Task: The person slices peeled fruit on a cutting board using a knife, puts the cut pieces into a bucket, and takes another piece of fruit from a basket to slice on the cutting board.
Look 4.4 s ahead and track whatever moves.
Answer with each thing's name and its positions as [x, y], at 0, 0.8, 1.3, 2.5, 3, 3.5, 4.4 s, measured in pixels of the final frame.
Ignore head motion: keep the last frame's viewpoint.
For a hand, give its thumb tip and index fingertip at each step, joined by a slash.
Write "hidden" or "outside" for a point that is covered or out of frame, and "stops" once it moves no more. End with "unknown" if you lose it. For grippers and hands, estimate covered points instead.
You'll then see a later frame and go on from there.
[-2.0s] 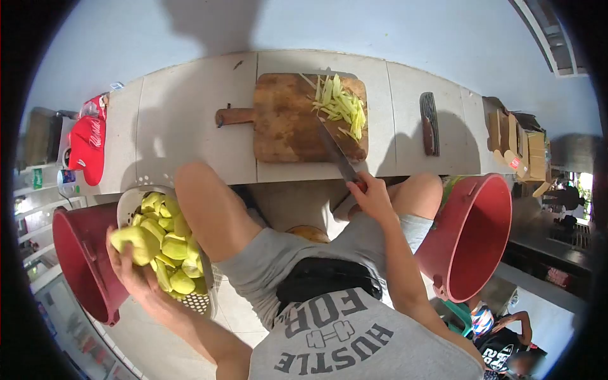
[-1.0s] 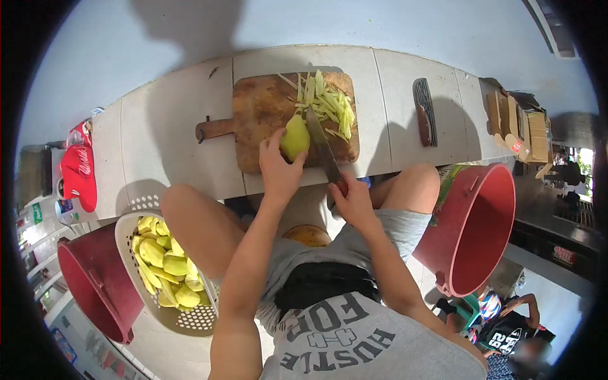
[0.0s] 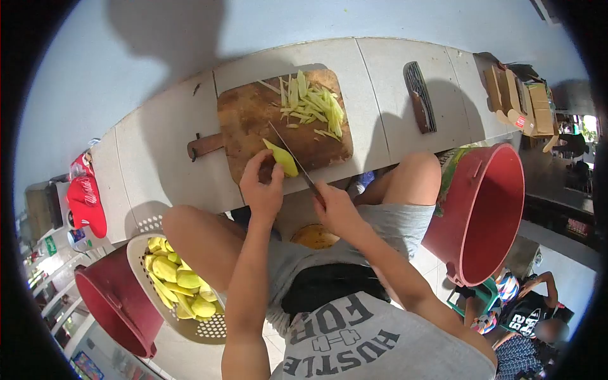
large kitchen knife with red handle: [300, 168] [310, 165] [308, 168] [305, 163] [303, 155] [302, 139] [299, 143]
peeled yellow-green fruit piece: [281, 159] [291, 150] stops
left hand: [276, 164]/[267, 152] [286, 158]/[282, 143] [288, 160]/[284, 143] [291, 161]/[287, 144] [290, 160]/[285, 146] [289, 156]/[284, 142] [291, 160]/[289, 142]
right hand: [315, 198]/[319, 190] [332, 201]/[337, 192] [335, 207]/[339, 196] [328, 199]/[332, 187] [321, 187]/[325, 178] [320, 165]/[326, 160] [319, 169]/[323, 163]

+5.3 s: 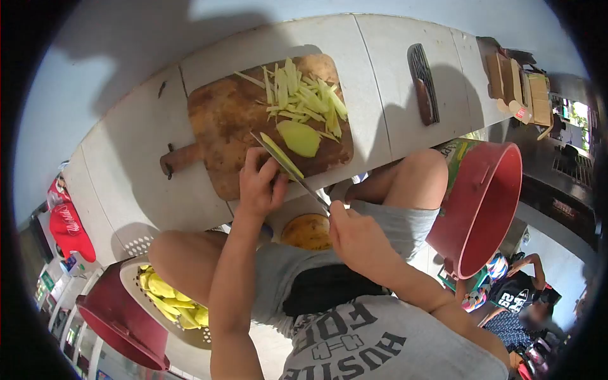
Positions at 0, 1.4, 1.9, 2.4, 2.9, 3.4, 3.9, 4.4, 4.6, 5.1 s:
large kitchen knife with red handle: [302, 182] [299, 179] [299, 174] [289, 164] [314, 152] [346, 132] [303, 109] [390, 106] [385, 103] [340, 94]
peeled yellow-green fruit piece: [281, 161] [280, 160] [280, 160] [285, 155] [292, 150] [304, 147] [292, 156] [304, 145] [301, 149] [297, 153]
left hand: [282, 174]/[281, 160] [284, 172]/[279, 159] [285, 173]/[280, 159] [282, 166]/[276, 154] [287, 164]/[276, 147] [316, 162]/[307, 132] [306, 167]/[293, 145] [314, 159]/[307, 130] [310, 160]/[301, 131] [307, 164]/[300, 135]
right hand: [331, 227]/[337, 217] [331, 223]/[337, 214] [326, 218]/[331, 208] [307, 189]/[310, 181] [330, 191]/[337, 185] [339, 177]/[356, 170] [307, 153]/[319, 134] [358, 143]/[380, 135] [357, 144]/[378, 133] [323, 142]/[338, 117]

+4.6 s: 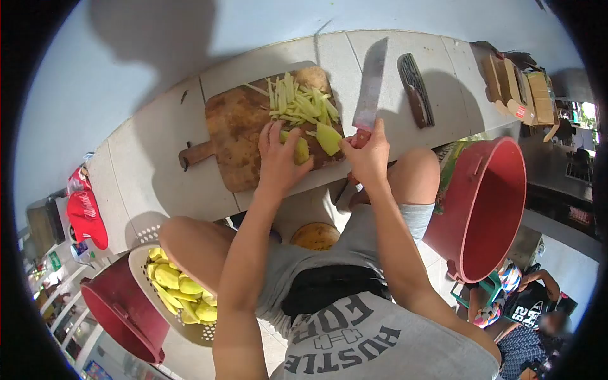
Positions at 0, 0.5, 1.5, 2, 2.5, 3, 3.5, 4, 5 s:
large kitchen knife with red handle: [368, 103] [328, 97] [319, 147] [317, 158] [307, 159] [303, 164] [301, 157] [299, 157] [296, 159]
peeled yellow-green fruit piece: [297, 146] [294, 150] [280, 144] [284, 154] [283, 156] [281, 149] [280, 146] [278, 146] [275, 148]
left hand: [307, 157]/[297, 130] [304, 160]/[296, 133] [295, 176]/[302, 160] [282, 181]/[285, 161] [280, 183]/[290, 165] [282, 179]/[292, 163] stops
right hand: [345, 140]/[364, 130] [315, 138]/[327, 117] [331, 174]/[339, 169] [331, 187]/[338, 181] [326, 188]/[325, 173] [331, 191]/[332, 182] [326, 183]/[327, 176] [323, 180]/[321, 168] [318, 181]/[317, 172]

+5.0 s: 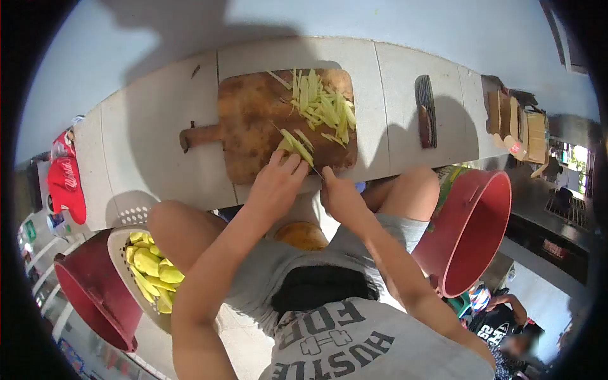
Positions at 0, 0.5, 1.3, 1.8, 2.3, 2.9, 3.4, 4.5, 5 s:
large kitchen knife with red handle: [306, 160] [306, 162] [311, 170] [314, 143] [310, 172] [303, 166] [302, 169] [314, 157] [304, 175]
peeled yellow-green fruit piece: [291, 145] [290, 149] [287, 153] [290, 158] [288, 155] [286, 156] [286, 157] [287, 164] [280, 158]
left hand: [294, 178]/[302, 163] [287, 178]/[299, 162] [288, 181]/[300, 166] [288, 181]/[298, 169] [287, 181]/[298, 167] [285, 185]/[298, 170] [285, 184]/[295, 171] [286, 184]/[294, 171] [282, 188]/[291, 174]
right hand: [326, 185]/[326, 176] [323, 185]/[324, 177] [334, 199]/[335, 194] [330, 169]/[334, 160] [330, 197]/[333, 191] [325, 195]/[325, 187] [324, 201]/[327, 193] [328, 181]/[332, 176] [325, 206]/[329, 202]

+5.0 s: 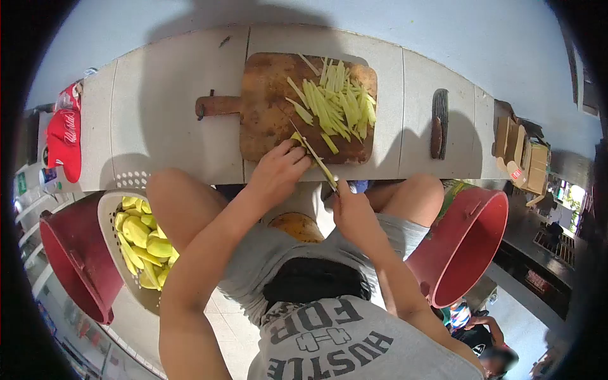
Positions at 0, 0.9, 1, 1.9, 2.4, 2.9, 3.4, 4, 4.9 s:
large kitchen knife with red handle: [319, 162] [323, 154] [319, 157] [318, 166] [312, 159] [312, 161] [306, 149] [304, 150] [301, 151]
left hand: [295, 171]/[307, 159] [288, 159]/[298, 148] [287, 159]/[297, 148] [302, 168]/[310, 159] [298, 171]/[308, 158] [297, 171]/[308, 160] [297, 170]/[307, 158] [292, 169]/[305, 157] [289, 167]/[301, 156]
right hand: [335, 197]/[339, 193] [334, 182]/[337, 175] [334, 188]/[339, 183] [339, 199]/[342, 193] [332, 191]/[334, 183] [329, 190]/[333, 184] [319, 178]/[323, 172] [318, 179]/[321, 173] [314, 179]/[317, 173]

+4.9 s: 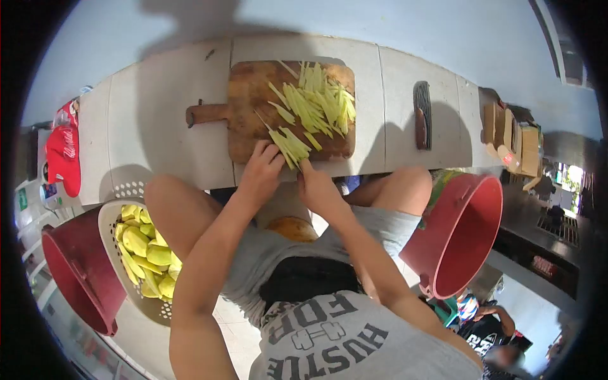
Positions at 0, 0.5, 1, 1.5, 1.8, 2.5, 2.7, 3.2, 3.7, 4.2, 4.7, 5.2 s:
large kitchen knife with red handle: [286, 151] [285, 150] [284, 142] [318, 115] [331, 119] [343, 124] [341, 123] [363, 146] [349, 165] [327, 168] [307, 159] [315, 159]
pile of thin fruit strips: [319, 100] [319, 100] [319, 100] [318, 104] [318, 103] [325, 94] [324, 94] [319, 91] [321, 86] stops
left hand: [276, 166]/[286, 154] [275, 167]/[282, 156] [281, 162]/[282, 151] [281, 152]/[272, 130] [311, 140]/[296, 108] [314, 132]/[321, 105] [331, 157]/[359, 142] [303, 110]/[330, 80] [369, 172]/[310, 66] [181, 217]/[136, 184] [178, 259]/[160, 252] [179, 250]/[163, 244]
right hand: [301, 176]/[304, 171] [299, 177]/[303, 171] [297, 170]/[300, 161] [327, 146]/[333, 143] [342, 152]/[347, 148] [349, 159]/[359, 149] [352, 163]/[362, 152] [372, 186]/[385, 176] [352, 195]/[367, 185] [339, 208]/[352, 195] [318, 184]/[319, 173] [324, 191]/[328, 180]

